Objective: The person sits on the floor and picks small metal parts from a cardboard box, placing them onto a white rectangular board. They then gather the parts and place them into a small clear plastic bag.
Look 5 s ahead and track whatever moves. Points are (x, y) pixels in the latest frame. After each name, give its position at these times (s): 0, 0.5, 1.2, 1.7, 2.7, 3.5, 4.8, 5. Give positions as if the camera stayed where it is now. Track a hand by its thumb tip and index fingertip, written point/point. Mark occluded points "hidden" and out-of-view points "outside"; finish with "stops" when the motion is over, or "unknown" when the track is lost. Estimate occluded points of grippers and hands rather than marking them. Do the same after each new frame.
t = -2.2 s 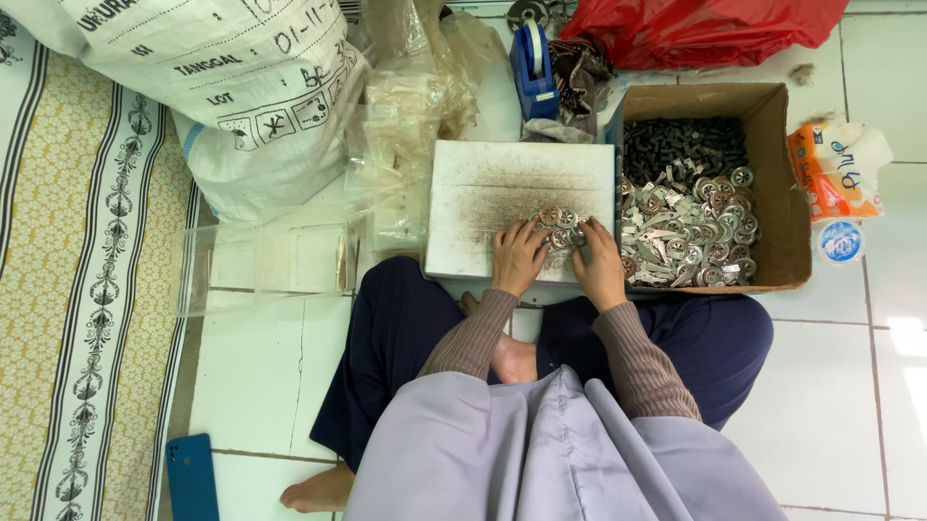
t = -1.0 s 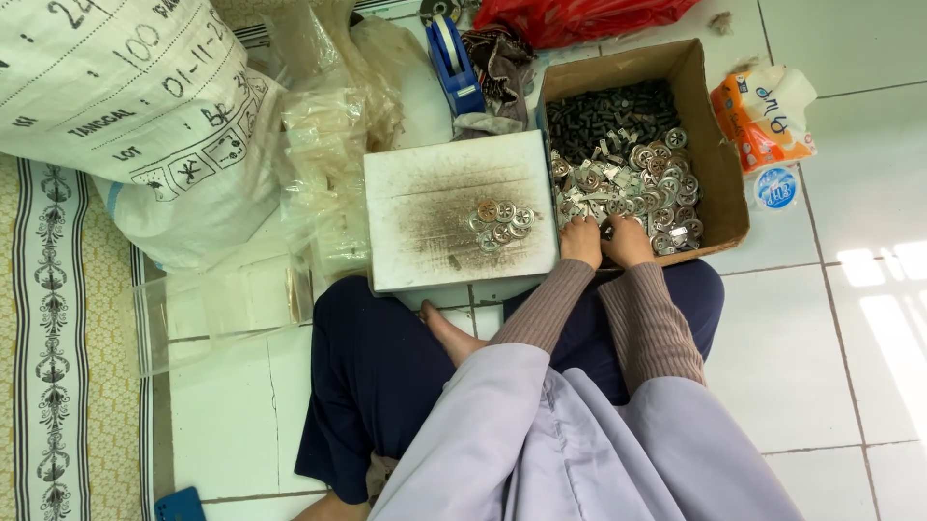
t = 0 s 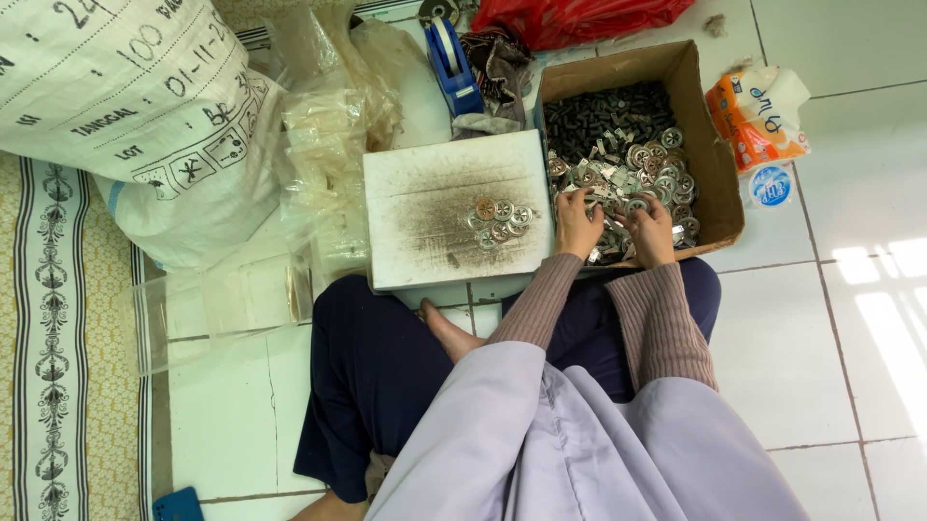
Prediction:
round silver metal part: (614, 208) (605, 209) (478, 239) (487, 237) stops
left hand: (599, 207)/(591, 193) (595, 210)/(598, 204) (454, 244)/(448, 231) (459, 245)/(455, 235) (487, 261)/(468, 244) (470, 246)/(461, 233) (453, 247)/(443, 223) (443, 246)/(438, 231)
right hand: (632, 211)/(629, 192) (615, 211)/(610, 200) (485, 243)/(485, 230) (503, 235)/(500, 216) (521, 237)/(512, 221) (504, 241)/(508, 216) (522, 243)/(515, 213) (522, 244)/(513, 217)

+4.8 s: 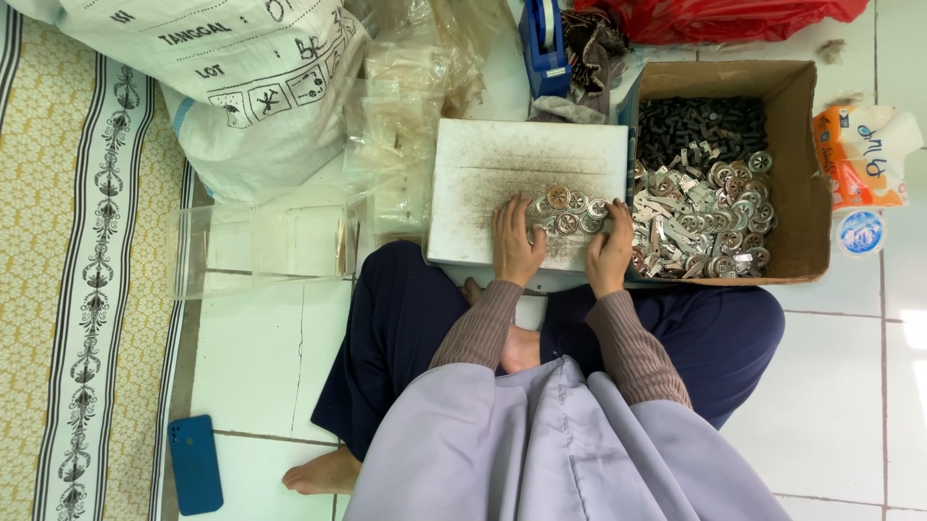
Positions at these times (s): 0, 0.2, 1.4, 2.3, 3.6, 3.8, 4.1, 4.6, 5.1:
round silver metal part: hidden hidden hidden hidden (685, 215) (692, 217) (701, 217) (645, 211) (539, 200)
left hand: (536, 226)/(530, 199) (526, 223)/(523, 206) (585, 184)/(582, 163) (647, 246)/(652, 215) (678, 220)/(679, 200) (685, 223)/(686, 203) (694, 217)/(702, 211) (642, 217)/(639, 193) (532, 197)/(529, 191)
right hand: (605, 236)/(608, 204) (604, 236)/(602, 207) (723, 206)/(733, 189) (665, 247)/(683, 224) (689, 226)/(689, 213) (702, 219)/(702, 213) (715, 218)/(710, 209) (652, 223)/(661, 209) (543, 207)/(548, 194)

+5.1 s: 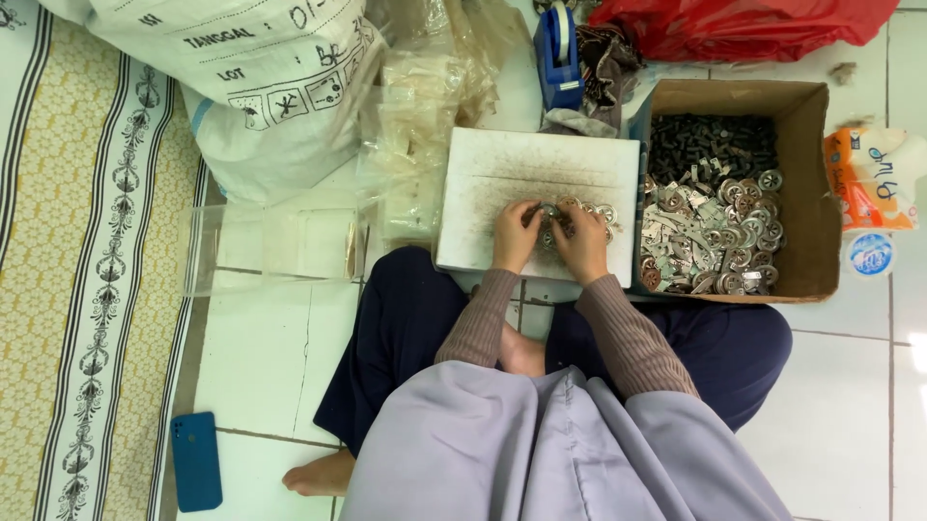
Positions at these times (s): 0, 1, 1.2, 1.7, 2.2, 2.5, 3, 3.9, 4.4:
round silver metal part: hidden hidden hidden hidden hidden hidden hidden (704, 239) (631, 235)
left hand: (542, 210)/(539, 204) (551, 231)/(545, 208) (554, 231)/(549, 210) (503, 176)/(529, 164) (707, 215)/(702, 202) (659, 268)/(665, 242) (660, 261)/(664, 235) (700, 240)/(697, 238) (627, 234)/(626, 219)
right hand: (552, 220)/(558, 208) (566, 227)/(561, 214) (564, 228)/(563, 210) (575, 218)/(569, 209) (696, 230)/(703, 223) (689, 248)/(691, 234) (680, 264)/(678, 250) (712, 239)/(714, 231) (638, 236)/(646, 229)

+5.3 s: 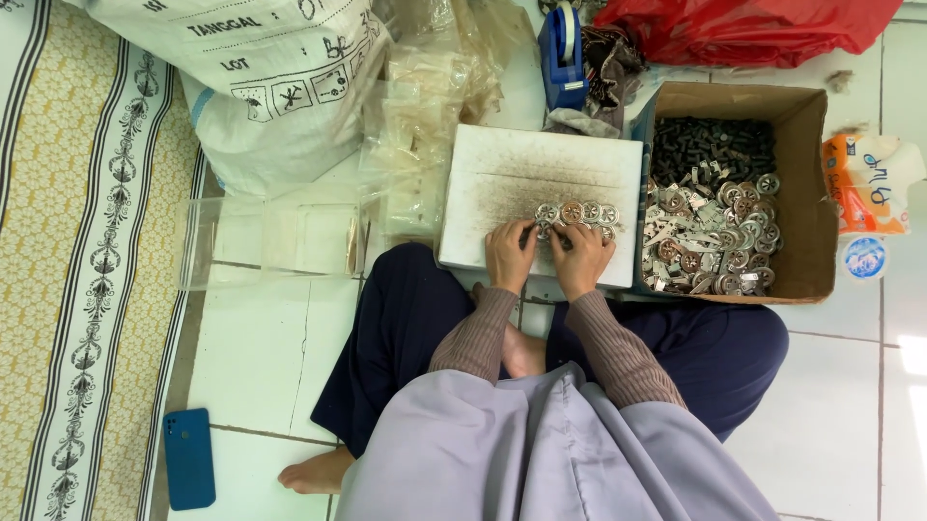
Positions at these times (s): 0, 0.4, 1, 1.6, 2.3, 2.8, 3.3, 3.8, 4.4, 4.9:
clear plastic bag: hidden hidden hidden hidden hidden hidden hidden (401, 194) (445, 214) (511, 182)
left hand: (538, 226)/(533, 225) (553, 238)/(539, 209) (560, 235)/(557, 206) (570, 231)/(566, 204) (477, 202)/(457, 173) (393, 199)/(374, 187) (385, 194)/(358, 192) (387, 189)/(384, 188) (408, 207)/(413, 204) (458, 226)/(452, 222)
right hand: (550, 233)/(555, 230) (577, 223)/(584, 210) (582, 232)/(586, 202) (576, 233)/(587, 205) (506, 211)/(513, 183) (415, 201)/(407, 182) (419, 208)/(416, 189) (424, 212)/(421, 189) (459, 149)/(452, 160) (584, 156)/(581, 139)

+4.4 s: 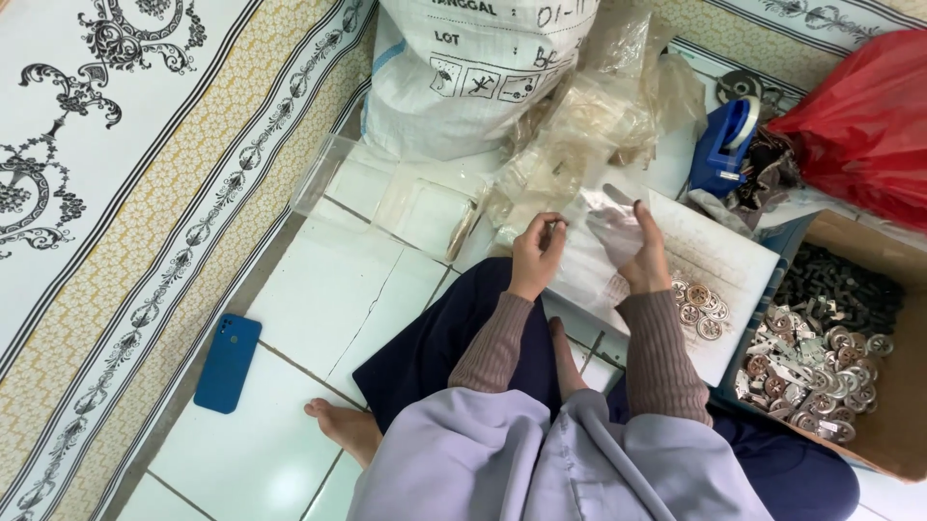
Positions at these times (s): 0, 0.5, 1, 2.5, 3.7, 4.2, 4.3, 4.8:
clear plastic bag: (591, 246) (675, 244) (726, 264) (669, 281) (649, 283) (597, 197) (592, 200) (631, 278)
round silver metal part: (658, 282) (658, 282) (658, 282) (658, 282) (658, 282) (658, 282) (662, 282) (690, 283)
round silver metal part: (649, 294) (649, 294) (649, 294) (649, 294) (649, 294) (649, 294) (649, 294) (673, 292)
left hand: (561, 225)/(565, 225) (606, 263)/(598, 256) (623, 259)/(621, 261) (691, 342)/(668, 308) (631, 291)/(634, 285) (587, 221)/(596, 216) (618, 225)/(626, 218) (653, 270)/(652, 265)
right hand: (638, 195)/(616, 199) (759, 250)/(763, 234) (843, 293)/(849, 264) (681, 315)/(676, 312) (666, 308)/(668, 295) (669, 305)/(681, 276) (656, 305)/(668, 275) (658, 297)/(667, 275)

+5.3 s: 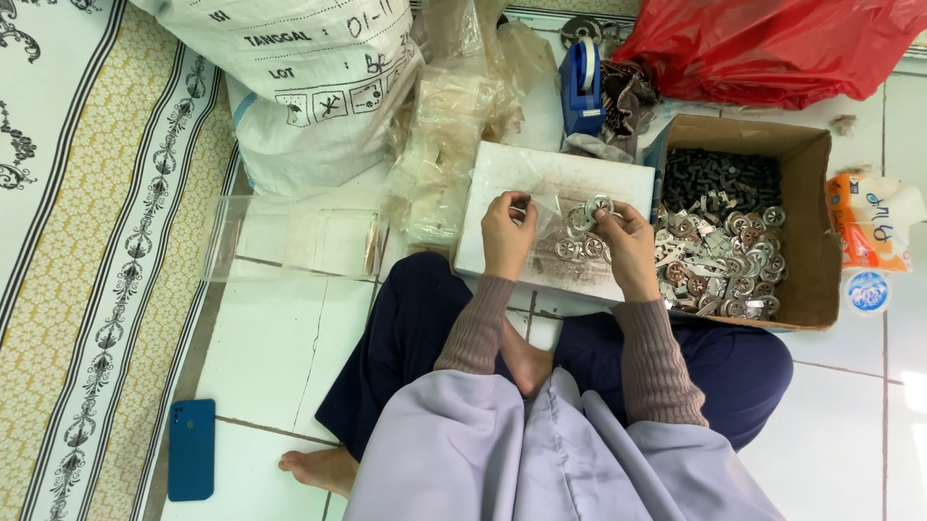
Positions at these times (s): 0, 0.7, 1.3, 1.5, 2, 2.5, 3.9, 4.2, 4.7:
clear plastic bag: (519, 221) (520, 227) (466, 179) (484, 201) (510, 226) stops
round silver metal part: (598, 208) (579, 214) (620, 217) (617, 214) (590, 223) (578, 223) (486, 216) stops
round silver metal part: (581, 220) (568, 213) (531, 225) (518, 229) (488, 238) (489, 238) (481, 227) stops
left hand: (529, 205)/(527, 199) (559, 202)/(554, 200) (460, 161)/(453, 161) (521, 168)/(513, 166) (576, 205)/(570, 203) (574, 206)/(568, 203) (553, 220)/(557, 212) (548, 217)/(543, 212) (554, 208)/(556, 201)
right hand: (598, 214)/(600, 202) (574, 216)/(582, 208) (616, 219)/(620, 215) (615, 215)/(617, 209) (584, 229)/(597, 215) (575, 230)/(585, 218) (575, 240)/(575, 228) (586, 231)/(581, 215) (568, 231)/(561, 226)

